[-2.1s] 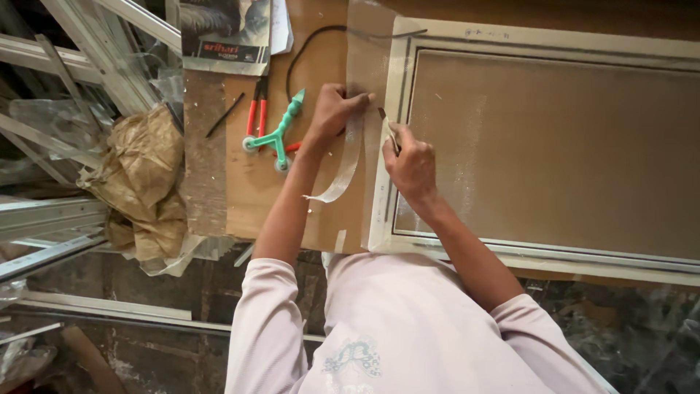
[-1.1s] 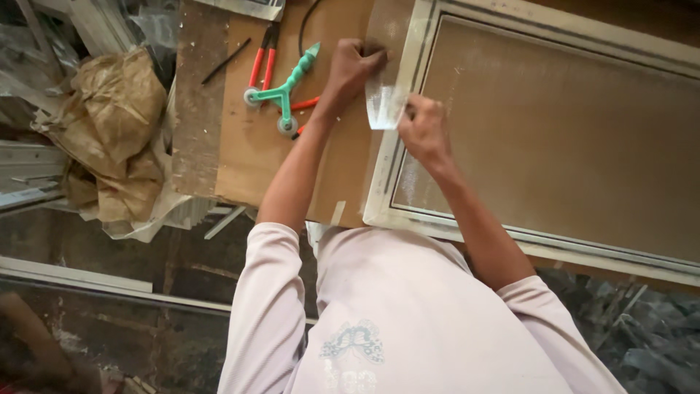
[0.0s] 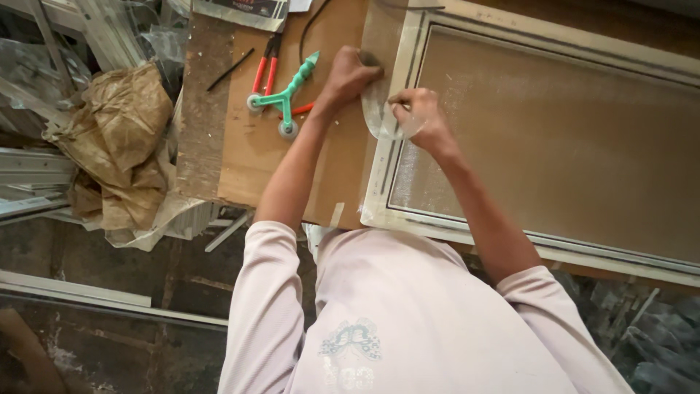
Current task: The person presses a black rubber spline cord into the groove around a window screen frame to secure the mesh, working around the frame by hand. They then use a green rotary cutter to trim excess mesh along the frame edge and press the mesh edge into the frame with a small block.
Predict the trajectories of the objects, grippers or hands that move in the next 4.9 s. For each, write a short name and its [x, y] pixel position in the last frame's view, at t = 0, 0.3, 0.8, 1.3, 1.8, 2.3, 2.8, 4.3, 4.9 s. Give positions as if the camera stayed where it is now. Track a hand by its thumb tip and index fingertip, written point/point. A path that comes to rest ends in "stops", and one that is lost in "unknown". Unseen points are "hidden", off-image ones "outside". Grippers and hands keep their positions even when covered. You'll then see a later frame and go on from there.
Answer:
small cream-handled cutter blade: [400, 106] [397, 127] [381, 180] [376, 204] [375, 218] [410, 226] [456, 210] [412, 97] [434, 125]
translucent strip of excess mesh: [382, 123] [377, 126] [375, 102] [377, 105] [376, 105] [355, 95] [342, 110] [368, 129] [377, 119]
left hand: [381, 70]/[376, 73] [382, 66]/[379, 66] [388, 55]/[377, 57] [385, 56]/[379, 53] [380, 60]/[369, 63] [372, 67]/[369, 63] [336, 105]/[341, 99] [383, 60]/[376, 62] [387, 64]/outside
right hand: [398, 106]/[394, 98] [395, 127]/[391, 119] [379, 179]/[377, 171] [381, 207]/[380, 199] [377, 226]/[376, 218] [419, 237]/[415, 221] [463, 223]/[463, 205] [417, 98]/[418, 92] [443, 132]/[443, 124]

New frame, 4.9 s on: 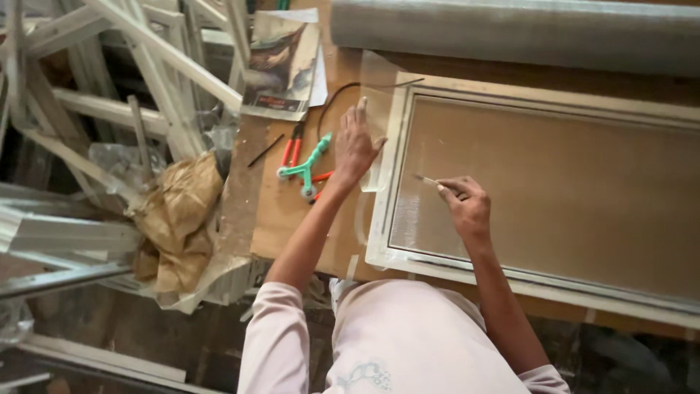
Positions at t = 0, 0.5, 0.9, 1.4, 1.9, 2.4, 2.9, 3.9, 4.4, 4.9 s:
small cream-handled cutter blade: [433, 183] [444, 151] [423, 113] [421, 116] [421, 114] [419, 119] [415, 142] [404, 227] [401, 250] [424, 246]
translucent strip of excess mesh: [372, 177] [358, 166] stops
left hand: [387, 138]/[364, 95] [400, 182]/[406, 149] [407, 140]/[406, 101] [403, 140]/[404, 105] [400, 137]/[404, 103] [397, 139]/[404, 103] [397, 141]/[405, 104] [396, 133]/[406, 100] unknown
right hand: [442, 188]/[441, 182] [446, 157]/[443, 152] [426, 114]/[423, 113] [423, 119]/[421, 123] [423, 117]/[421, 126] [420, 124]/[417, 132] [416, 145]/[414, 154] [407, 231]/[406, 242] [405, 258]/[405, 265] [425, 252]/[423, 252]

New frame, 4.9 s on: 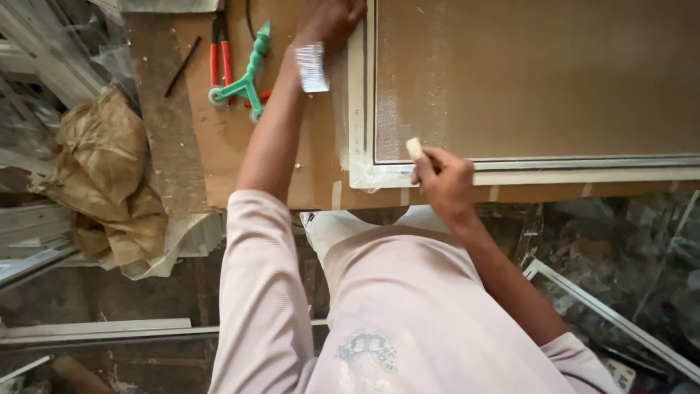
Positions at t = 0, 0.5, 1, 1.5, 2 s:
small cream-handled cutter blade: [415, 149] [445, 150] [414, 125] [418, 142] [398, 127]
left hand: [359, 2]/outside [300, 133]/[305, 129] [347, 75]/[325, 61] [351, 64]/[356, 61] [347, 78]/[336, 54]
right hand: [417, 155]/[414, 156] [451, 156]/[444, 157] [419, 132]/[411, 135] [419, 145]/[411, 146] [405, 131]/[401, 133]

